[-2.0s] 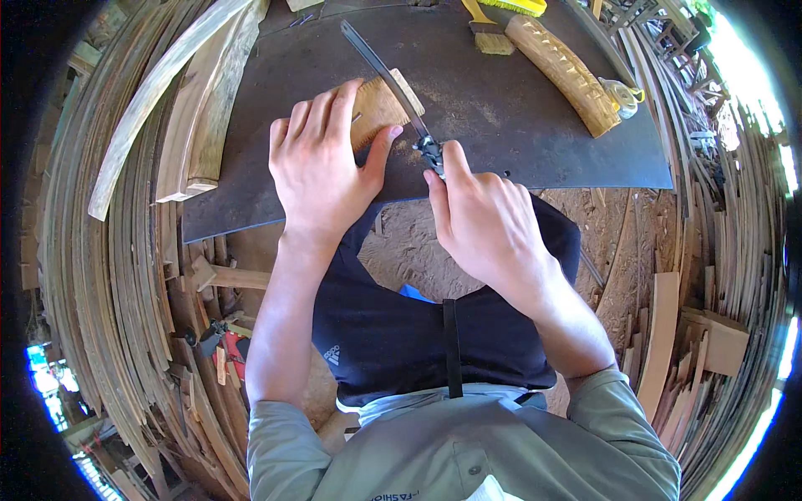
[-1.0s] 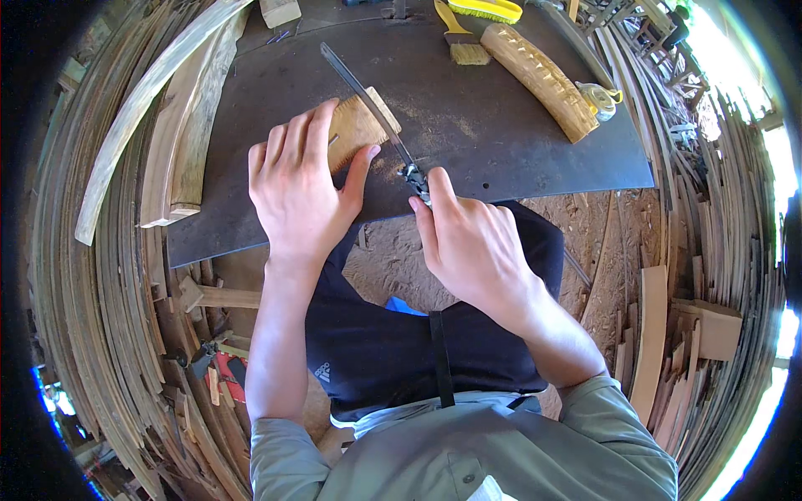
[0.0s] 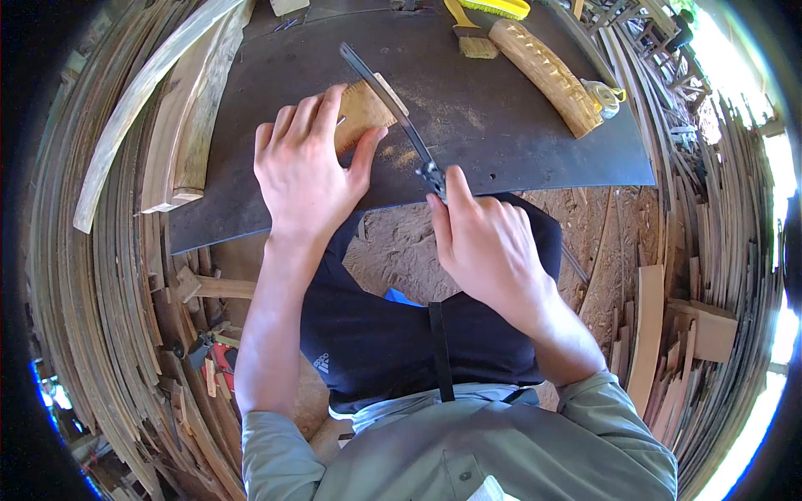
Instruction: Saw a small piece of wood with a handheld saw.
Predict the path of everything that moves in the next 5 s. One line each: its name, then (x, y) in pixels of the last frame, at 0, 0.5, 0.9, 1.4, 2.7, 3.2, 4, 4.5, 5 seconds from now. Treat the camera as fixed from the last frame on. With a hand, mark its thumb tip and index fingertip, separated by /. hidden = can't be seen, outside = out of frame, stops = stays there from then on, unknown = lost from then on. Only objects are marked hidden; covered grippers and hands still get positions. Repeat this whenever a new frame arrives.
small hand saw: (409, 130) (401, 117) (400, 117) (406, 119) (410, 145) (422, 156) (391, 105) (392, 109) (465, 94)
right hand: (434, 201)/(451, 184) (430, 191)/(452, 185) (432, 191)/(453, 186) (431, 195)/(451, 184) (432, 206)/(455, 193) (450, 226)/(469, 214) (426, 182)/(449, 179) (423, 176)/(449, 176) (505, 172)/(514, 153)

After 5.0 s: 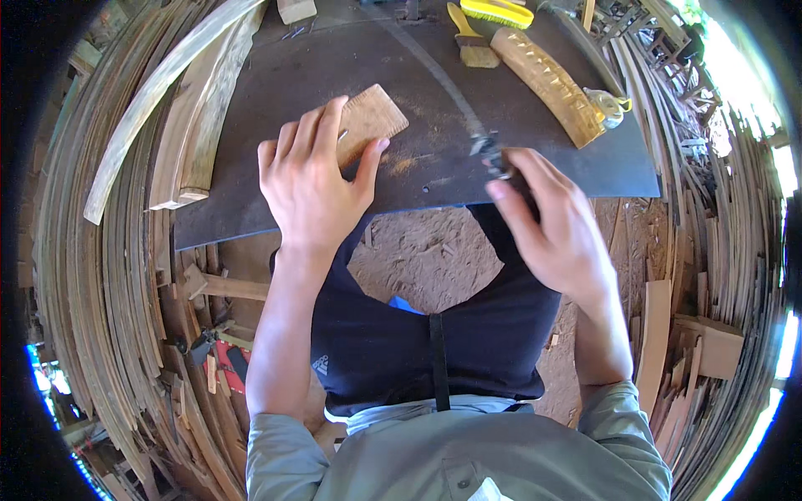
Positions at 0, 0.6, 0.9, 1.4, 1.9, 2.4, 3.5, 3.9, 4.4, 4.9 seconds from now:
small hand saw: (460, 103) (389, 102) (391, 103) (396, 106) (398, 107) (396, 109) (382, 97) (386, 88) (371, 95) (366, 87)
right hand: (498, 180)/(508, 162) (425, 154)/(449, 153) (427, 153)/(451, 158) (428, 156)/(454, 164) (428, 155)/(453, 162) (426, 162)/(451, 166) (424, 153)/(446, 151) (431, 139)/(453, 138) (415, 143)/(437, 137) (415, 141)/(438, 141)

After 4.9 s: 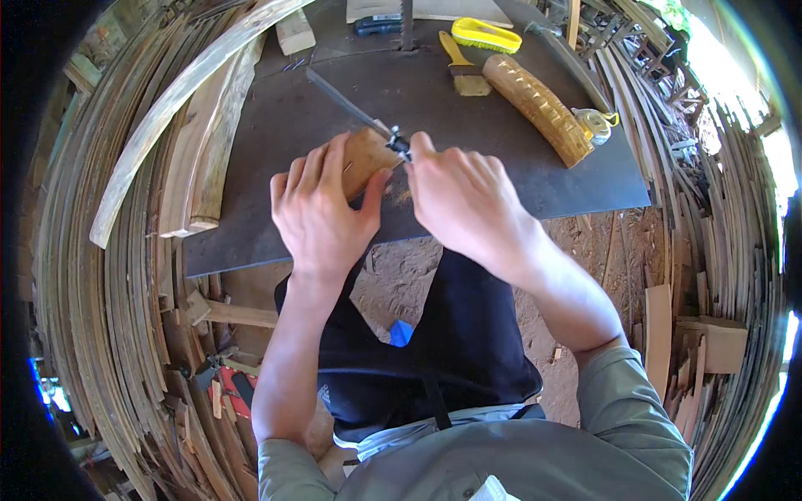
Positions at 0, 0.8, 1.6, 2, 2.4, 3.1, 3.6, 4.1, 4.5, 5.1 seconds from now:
small hand saw: (368, 120) (410, 163) (418, 178) (401, 149) (455, 196) (441, 237) (435, 239) (418, 230) (434, 226) (443, 229)
small wooden block: (355, 162) (367, 170) (373, 172) (372, 170) (372, 176) (378, 185) (385, 183) (388, 180) stops
left hand: (378, 174)/(346, 137) (386, 183)/(356, 141) (390, 191)/(363, 147) (386, 187)/(362, 142) (389, 193)/(366, 149) (387, 190)/(369, 167) (389, 186)/(371, 165) (393, 187)/(375, 165) (394, 187)/(375, 165) (390, 182)/(369, 160)
right hand: (416, 171)/(437, 170) (464, 234)/(470, 226) (450, 240)/(471, 237) (436, 215)/(453, 201) (491, 260)/(508, 247) (471, 293)/(485, 285) (455, 298)/(469, 288) (443, 300)/(453, 285) (451, 288)/(459, 278) (468, 297)/(479, 302)

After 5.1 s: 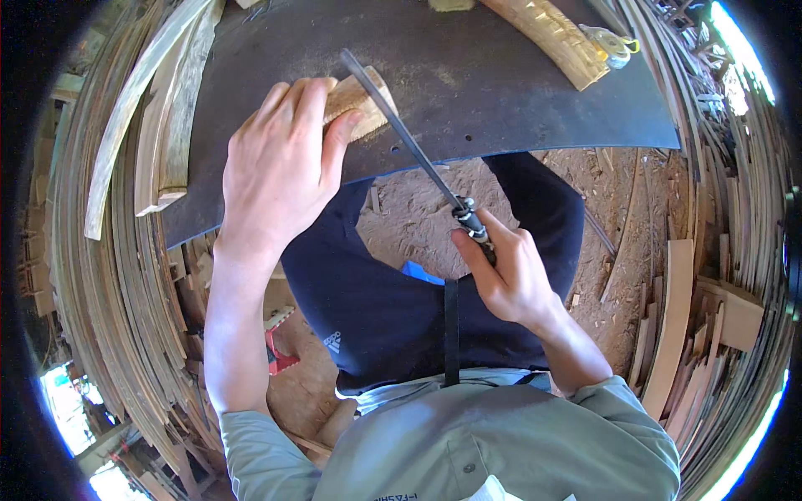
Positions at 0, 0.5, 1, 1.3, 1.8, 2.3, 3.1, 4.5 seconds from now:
small hand saw: (426, 163) (419, 145) (415, 128) (406, 121) (391, 109) (386, 124) (379, 106) (412, 113)
small wooden block: (343, 109) (342, 106) (345, 101) (345, 98) (346, 96) (339, 90) (335, 94) (347, 101)
left hand: (349, 114)/(325, 94) (348, 98)/(324, 82) (335, 65)/(310, 95) (338, 63)/(312, 92) (336, 59)/(312, 90) (323, 61)/(309, 89) (324, 58)/(308, 75) (340, 63)/(310, 99)
right hand: (459, 242)/(473, 248) (448, 217)/(466, 214) (437, 197)/(457, 196) (429, 186)/(451, 183) (416, 183)/(449, 191) (415, 190)/(441, 198) (410, 177)/(444, 191) (437, 183)/(460, 177)

